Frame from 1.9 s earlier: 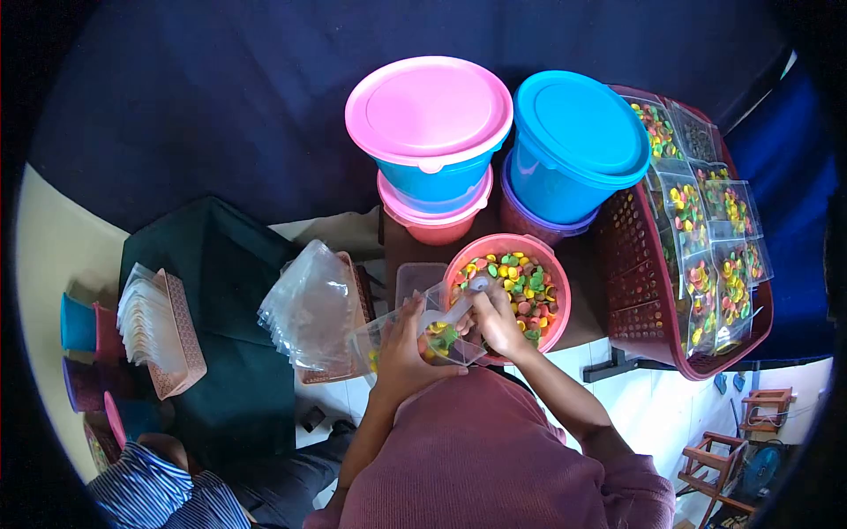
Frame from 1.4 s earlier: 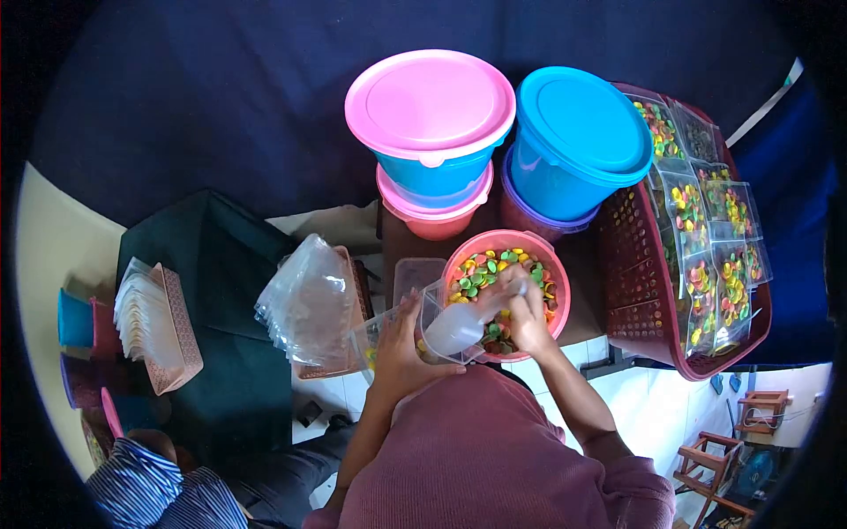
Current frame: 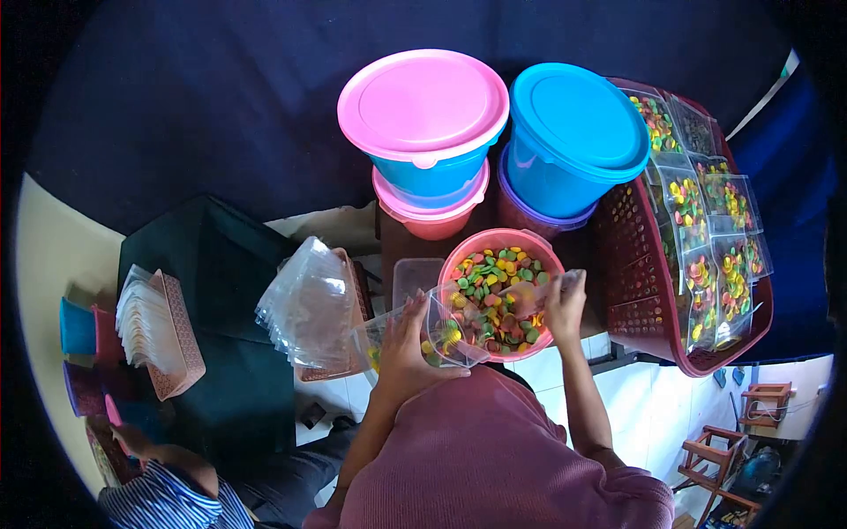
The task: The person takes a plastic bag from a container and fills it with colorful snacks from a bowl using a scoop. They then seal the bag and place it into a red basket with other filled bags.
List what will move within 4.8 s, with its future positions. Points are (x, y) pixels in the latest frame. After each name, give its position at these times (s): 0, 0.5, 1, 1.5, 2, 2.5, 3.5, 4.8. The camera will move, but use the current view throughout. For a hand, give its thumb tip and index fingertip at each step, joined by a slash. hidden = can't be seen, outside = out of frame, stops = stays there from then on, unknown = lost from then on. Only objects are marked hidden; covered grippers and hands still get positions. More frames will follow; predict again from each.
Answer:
translucent plastic scoop: (529, 296) (504, 301) (515, 286) (484, 308) (536, 266) (513, 283) stops
right hand: (557, 273)/(565, 276) (527, 276)/(524, 280) (548, 262)/(544, 270) (516, 285)/(513, 283) (565, 280)/(568, 273) (491, 348)/(487, 323) (489, 336)/(485, 315) (554, 295)/(551, 275)

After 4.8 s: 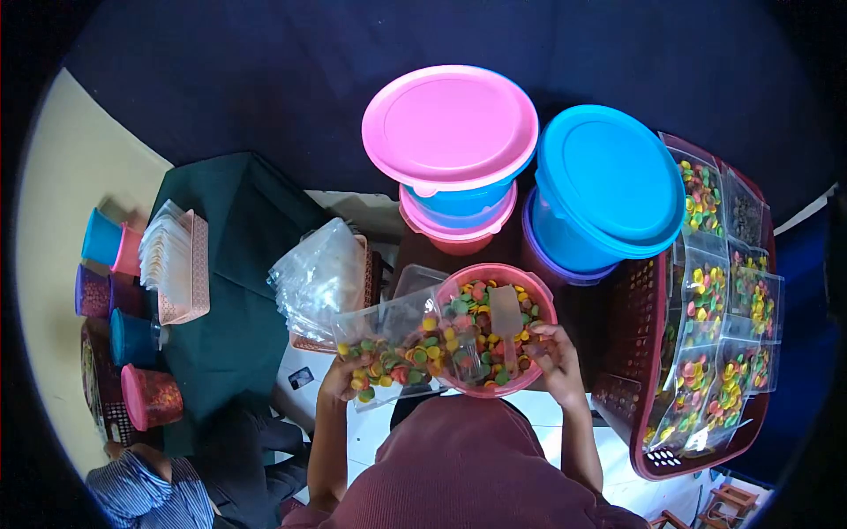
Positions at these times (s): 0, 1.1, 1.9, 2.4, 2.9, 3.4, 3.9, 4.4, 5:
clear plastic zip bag: (408, 344) (423, 345) (451, 341) (451, 341) (391, 331) (411, 339) (405, 334) (346, 334) (424, 371)
left hand: (370, 361)/(375, 341) (369, 361)/(395, 346) (414, 370)/(427, 348) (406, 373)/(433, 350) (365, 362)/(389, 322) (385, 380)/(386, 347) (386, 368)/(389, 332) (355, 395)/(350, 352) (382, 399)/(389, 368)
right hand: (532, 350)/(536, 329) (490, 362)/(489, 342) (425, 388)/(444, 363) (433, 375)/(443, 353) (439, 416)/(471, 364) (485, 390)/(484, 388) (470, 383)/(462, 350) (446, 371)/(439, 359) (489, 398)/(487, 382)

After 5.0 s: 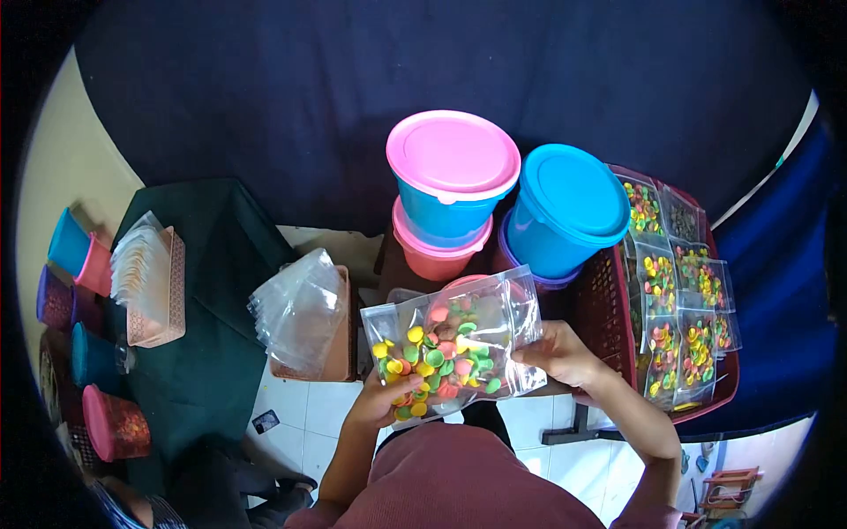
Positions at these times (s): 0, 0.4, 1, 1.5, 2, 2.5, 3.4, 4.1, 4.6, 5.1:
clear plastic zip bag: (453, 346) (461, 362) (471, 379) (459, 370) (451, 367) (448, 373) (447, 371) (446, 373) (439, 370) (416, 361)
left hand: (415, 381)/(416, 354) (419, 393)/(420, 367) (426, 403)/(426, 384) (428, 395)/(423, 375) (424, 388)/(423, 374) (424, 389)/(429, 373) (422, 378)/(431, 360) (419, 380)/(422, 365) (407, 385)/(410, 369) (384, 386)/(382, 367)
right hand: (513, 358)/(508, 347) (522, 364)/(511, 342) (532, 348)/(524, 337) (522, 332)/(518, 334) (504, 330)/(500, 327) (491, 351)/(489, 343) (492, 362)/(491, 345) (488, 364)/(486, 356) (488, 373)/(482, 352) (471, 365)/(460, 339)

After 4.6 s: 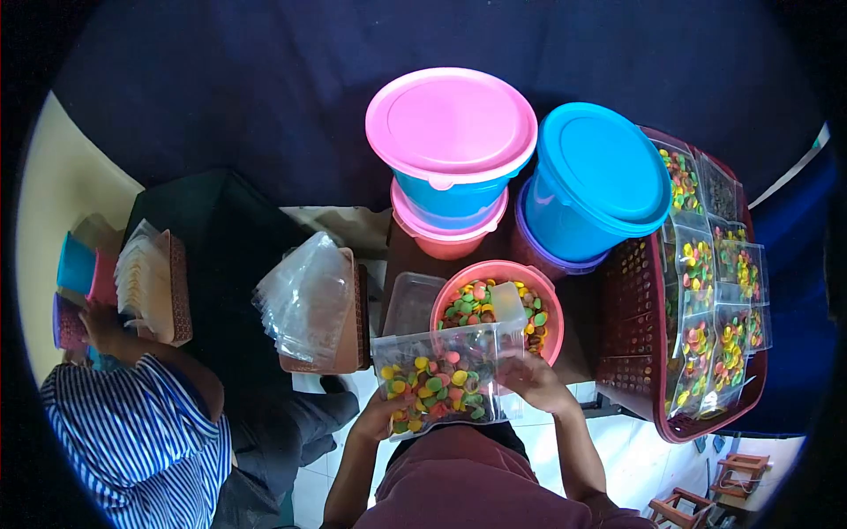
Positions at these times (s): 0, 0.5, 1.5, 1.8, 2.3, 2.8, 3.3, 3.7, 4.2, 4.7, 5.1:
clear plastic zip bag: (446, 378) (420, 371) (374, 386) (383, 391) (389, 395) (374, 377) (378, 384) (367, 393) (383, 402) (395, 399) (402, 397)
left hand: (410, 397)/(415, 375) (384, 401)/(383, 376) (351, 413)/(352, 390) (357, 421)/(356, 396) (362, 421)/(362, 399) (349, 412)/(348, 394) (354, 424)/(351, 398) (344, 431)/(342, 407) (357, 436)/(353, 406) (374, 428)/(373, 402) (375, 429)/(376, 402)
right hand: (501, 382)/(494, 358) (481, 376)/(469, 344) (422, 358)/(415, 346) (423, 358)/(410, 332) (431, 357)/(424, 334) (445, 398)/(428, 372) (446, 398)/(435, 377) (435, 409)/(424, 392) (435, 398)/(431, 390) (451, 391)/(443, 384) (455, 402)/(449, 387)

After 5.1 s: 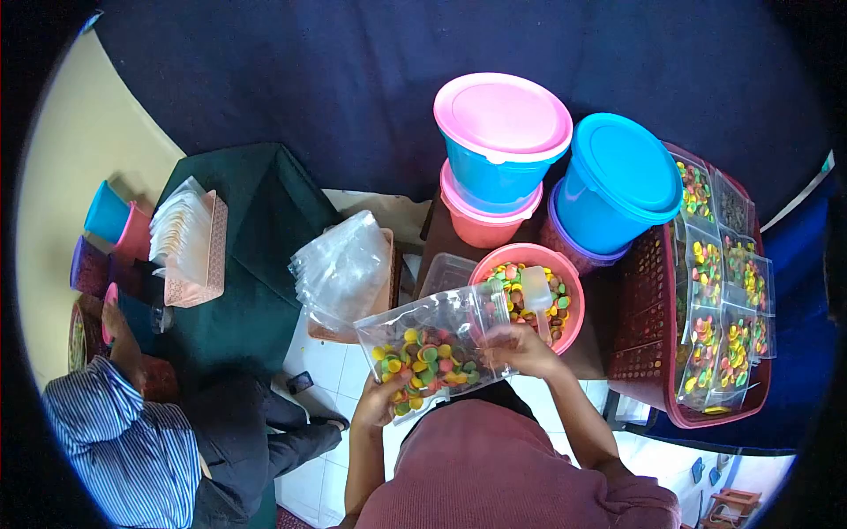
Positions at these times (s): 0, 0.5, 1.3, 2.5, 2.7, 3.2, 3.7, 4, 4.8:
clear plastic zip bag: (437, 348) (436, 362) (522, 308) (606, 392) (584, 386) (537, 347) (521, 328) (513, 324) (547, 307)
left hand: (408, 374)/(411, 352) (407, 375)/(409, 353) (483, 336)/(496, 320) (488, 440)/(518, 417) (495, 404)/(516, 386) (521, 377)/(523, 349) (505, 351)/(510, 336) (507, 346)/(506, 325) (510, 313)/(520, 303)
right hand: (485, 358)/(480, 345) (486, 350)/(480, 337) (581, 382)/(580, 346) (611, 410)/(626, 379) (596, 407)/(608, 378) (559, 371)/(561, 338) (542, 360)/(549, 333) (531, 372)/(531, 339) (569, 369)/(569, 330)

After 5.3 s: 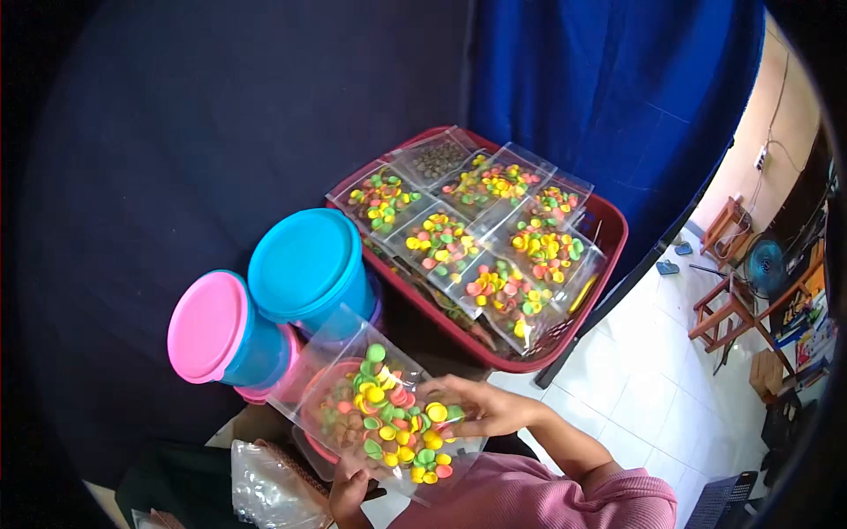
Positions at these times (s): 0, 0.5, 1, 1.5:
clear plastic zip bag: (384, 407) (555, 216) (567, 206) (573, 199)
left hand: (364, 473)/(359, 427) (511, 380)/(486, 350) (523, 334)/(498, 325) (520, 327)/(506, 323)
right hand: (446, 433)/(421, 388) (603, 237)/(587, 205) (602, 207)/(591, 192) (586, 227)/(579, 195)

